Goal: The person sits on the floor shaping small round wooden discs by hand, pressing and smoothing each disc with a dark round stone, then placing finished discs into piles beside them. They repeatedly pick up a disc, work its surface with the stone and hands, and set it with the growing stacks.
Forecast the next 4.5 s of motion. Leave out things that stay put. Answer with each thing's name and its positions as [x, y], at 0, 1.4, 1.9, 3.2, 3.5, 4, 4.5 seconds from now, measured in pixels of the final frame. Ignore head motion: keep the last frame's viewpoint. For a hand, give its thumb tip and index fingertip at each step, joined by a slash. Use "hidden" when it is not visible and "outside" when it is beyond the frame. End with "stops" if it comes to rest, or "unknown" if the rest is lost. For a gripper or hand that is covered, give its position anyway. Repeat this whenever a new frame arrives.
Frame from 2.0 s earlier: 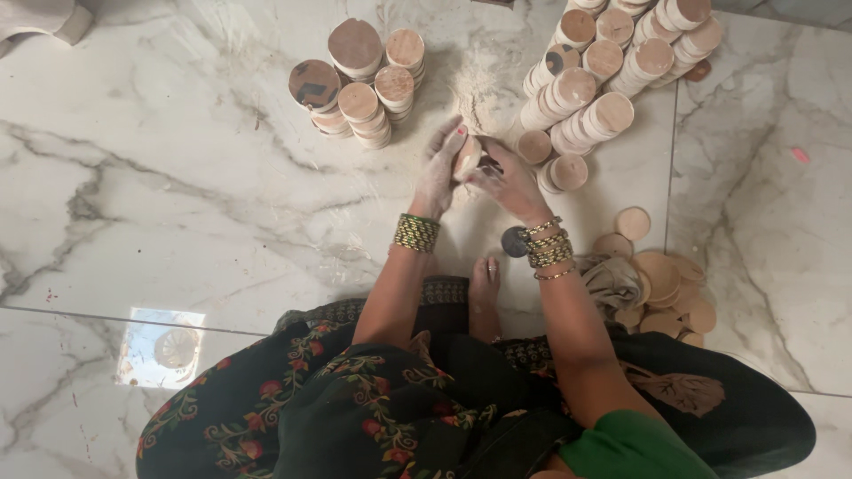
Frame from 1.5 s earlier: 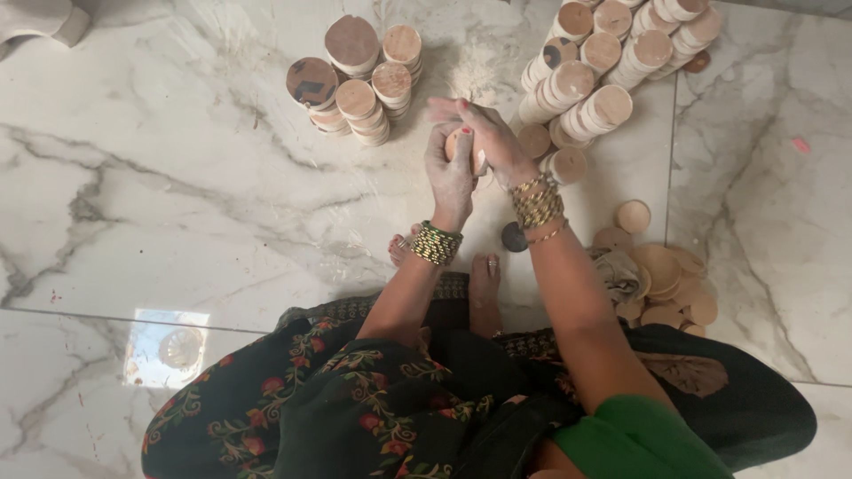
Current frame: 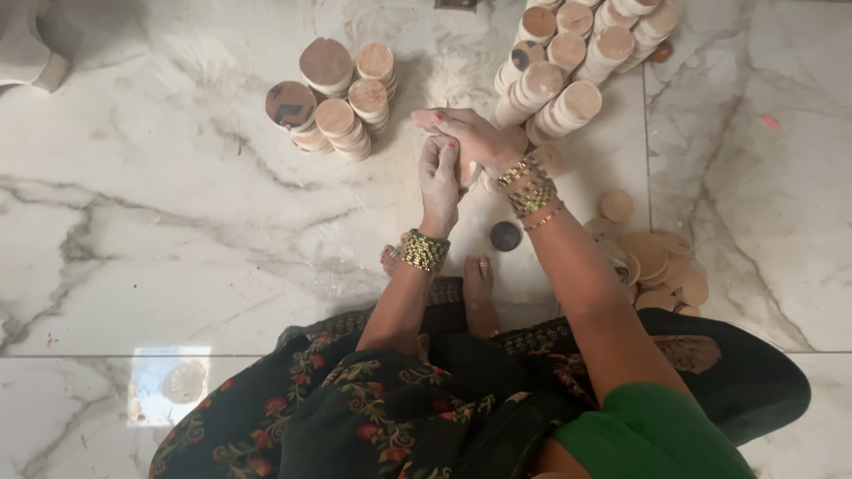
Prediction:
small bunch of wooden discs: [465, 165] hidden [441, 145] [339, 117] [340, 118] [341, 124] [343, 128]
dark sandpaper piece: hidden hidden [497, 113] [399, 170] [385, 168] stops
left hand: [453, 142]/[456, 148] [422, 148]/[427, 136] [429, 132]/[433, 128] [340, 96]/[327, 94] [347, 109]/[335, 96] [347, 106]/[330, 92] [340, 149]/[344, 97]
right hand: [438, 112]/[418, 109] [413, 183]/[411, 144] [514, 78]/[480, 79] [398, 139]/[388, 150] [385, 135]/[374, 150] [382, 127]/[359, 143] [382, 129]/[362, 143]

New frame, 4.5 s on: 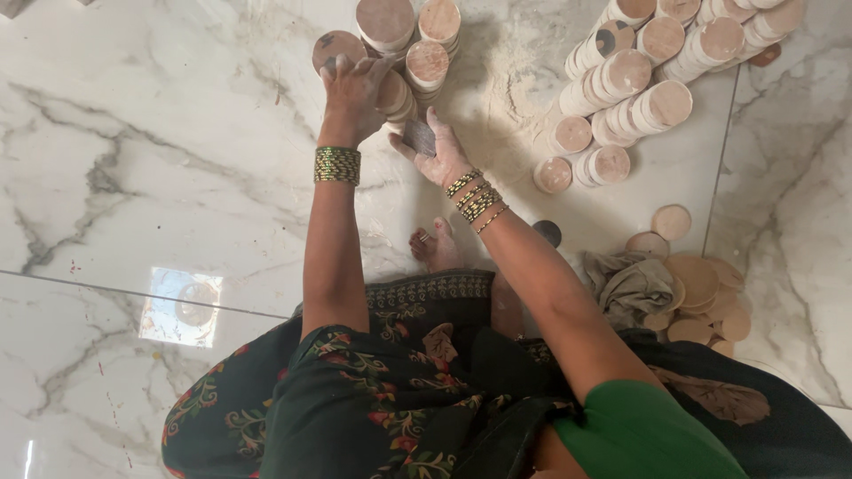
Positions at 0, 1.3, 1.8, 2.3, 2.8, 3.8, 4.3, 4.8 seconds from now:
small bunch of wooden discs: [610, 164] [596, 157] [578, 143] [509, 143] [485, 137] [513, 146] [529, 151] [482, 139]
dark sandpaper piece: [419, 137] hidden [590, 143] [541, 149] hidden hidden [544, 124] hidden
left hand: [381, 112]/[394, 55] [484, 124]/[506, 123] [519, 135]/[526, 126] [498, 115]/[510, 131] [490, 126]/[496, 123] [472, 120]/[483, 124] [522, 137]/[514, 122] [492, 124]/[496, 123]
right hand: [430, 96]/[406, 109] [576, 159]/[614, 141] [579, 139]/[574, 130] [532, 145]/[533, 129] [497, 102]/[489, 93] [488, 153]/[494, 118] [558, 110]/[535, 98] [495, 125]/[494, 94]

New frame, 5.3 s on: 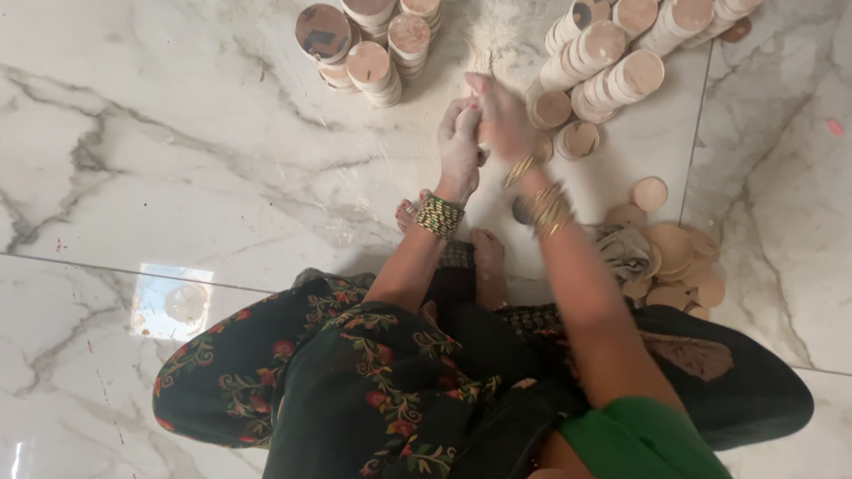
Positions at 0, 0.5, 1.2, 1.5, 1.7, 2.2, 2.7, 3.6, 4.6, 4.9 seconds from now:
small bunch of wooden discs: hidden hidden [495, 140] [465, 111] [460, 111] [412, 30] [401, 32] stops
left hand: [473, 112]/[479, 113] [476, 105]/[484, 107] [488, 113]/[494, 114] [446, 99]/[455, 95] [441, 90]/[448, 82] [358, 81]/[354, 75] [370, 84]/[327, 86] [471, 86]/[452, 57] [480, 109]/[487, 93] [459, 104]/[464, 102]
right hand: [471, 107]/[468, 75] [466, 104]/[465, 74] [487, 78]/[475, 58] [464, 136]/[465, 97] [454, 132]/[454, 91] [407, 56]/[425, 7] [512, 111]/[515, 91] [527, 133]/[524, 103] [464, 119]/[469, 94] [468, 88]/[462, 73]

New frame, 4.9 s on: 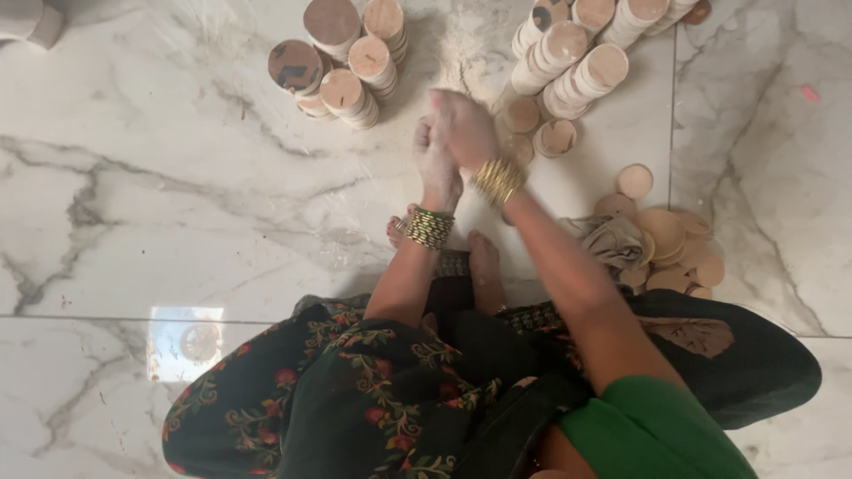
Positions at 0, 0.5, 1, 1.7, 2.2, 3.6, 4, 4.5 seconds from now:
small bunch of wooden discs: hidden hidden hidden [465, 124] hidden [465, 130] [448, 127] [416, 22]
dark sandpaper piece: hidden hidden hidden [533, 126] hidden hidden [463, 130] [439, 20]
left hand: [436, 118]/[441, 115] [432, 123]/[437, 114] [427, 128]/[449, 109] [454, 111]/[457, 104] [456, 114]/[464, 122] [452, 117]/[457, 105] [434, 115]/[421, 100] [422, 116]/[410, 111]
right hand: [441, 101]/[434, 87] [441, 130]/[437, 105] [432, 149]/[432, 114] [543, 93]/[532, 89] [445, 96]/[437, 89] [502, 98]/[490, 94] [447, 148]/[436, 114] [402, 38]/outside

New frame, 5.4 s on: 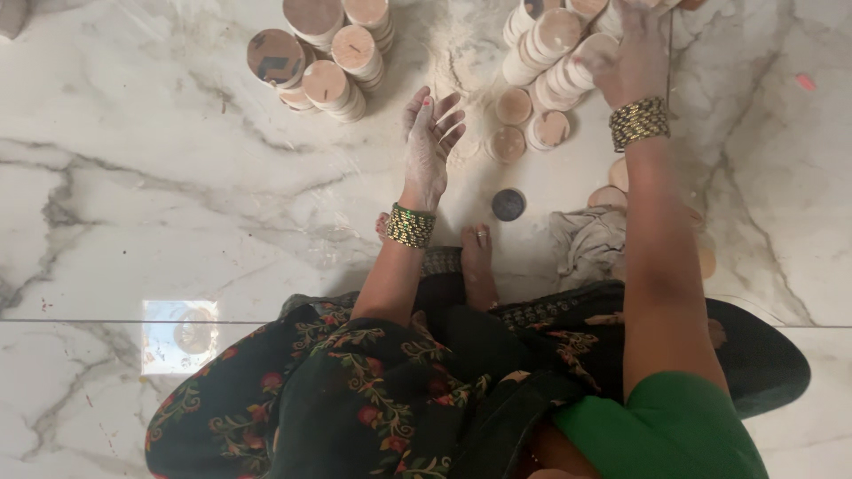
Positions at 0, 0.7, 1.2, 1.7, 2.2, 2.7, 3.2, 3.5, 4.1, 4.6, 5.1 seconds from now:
small bunch of wooden discs: [596, 57] [476, 104] [457, 142] [434, 132] [445, 130] hidden hidden hidden hidden [490, 111] [482, 125]
dark sandpaper piece: hidden [495, 129] [474, 158] [466, 126] hidden hidden hidden hidden hidden [528, 111] hidden
left hand: [427, 100]/[429, 89] [444, 114]/[448, 99] [457, 116]/[459, 122] [421, 108]/[426, 111] [441, 111]/[434, 108] [424, 112]/[426, 108] [431, 107]/[434, 104] [464, 116]/[466, 113] [436, 104]/[442, 105] [474, 109]/[472, 94] [449, 108]/[457, 105]
right hand: [577, 60]/[616, 2] [463, 133]/[487, 76] [465, 110]/[448, 125] [483, 93]/[456, 107] [440, 97]/[433, 77] [443, 109]/[435, 78] [448, 116]/[446, 94] [467, 79]/[450, 81] [447, 130]/[451, 99] [557, 70]/[510, 72] [448, 90]/[439, 68]

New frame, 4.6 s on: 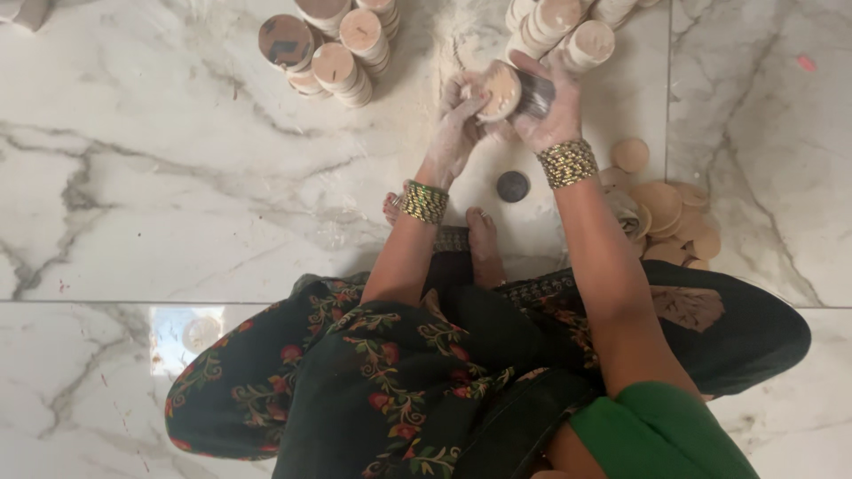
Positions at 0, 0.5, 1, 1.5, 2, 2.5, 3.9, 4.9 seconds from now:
small bunch of wooden discs: [497, 93] [488, 108] [480, 122] [471, 110] [461, 99] [410, 74] [372, 31] [372, 31]
dark sandpaper piece: [534, 94] hidden hidden hidden [486, 105] [436, 84] hidden hidden
left hand: [481, 92]/[479, 77] [455, 93]/[463, 90] [471, 101]/[477, 99] [447, 81]/[455, 81] [440, 86]/[442, 82] [376, 92]/[368, 106] [446, 100]/[465, 104] [453, 103]/[471, 98]
right hand: [563, 52]/[516, 56] [454, 74]/[446, 52] [454, 75]/[444, 72] [469, 99]/[461, 63] [459, 112]/[460, 79] [409, 100]/[414, 60] [512, 111]/[527, 88] [513, 108]/[517, 87]

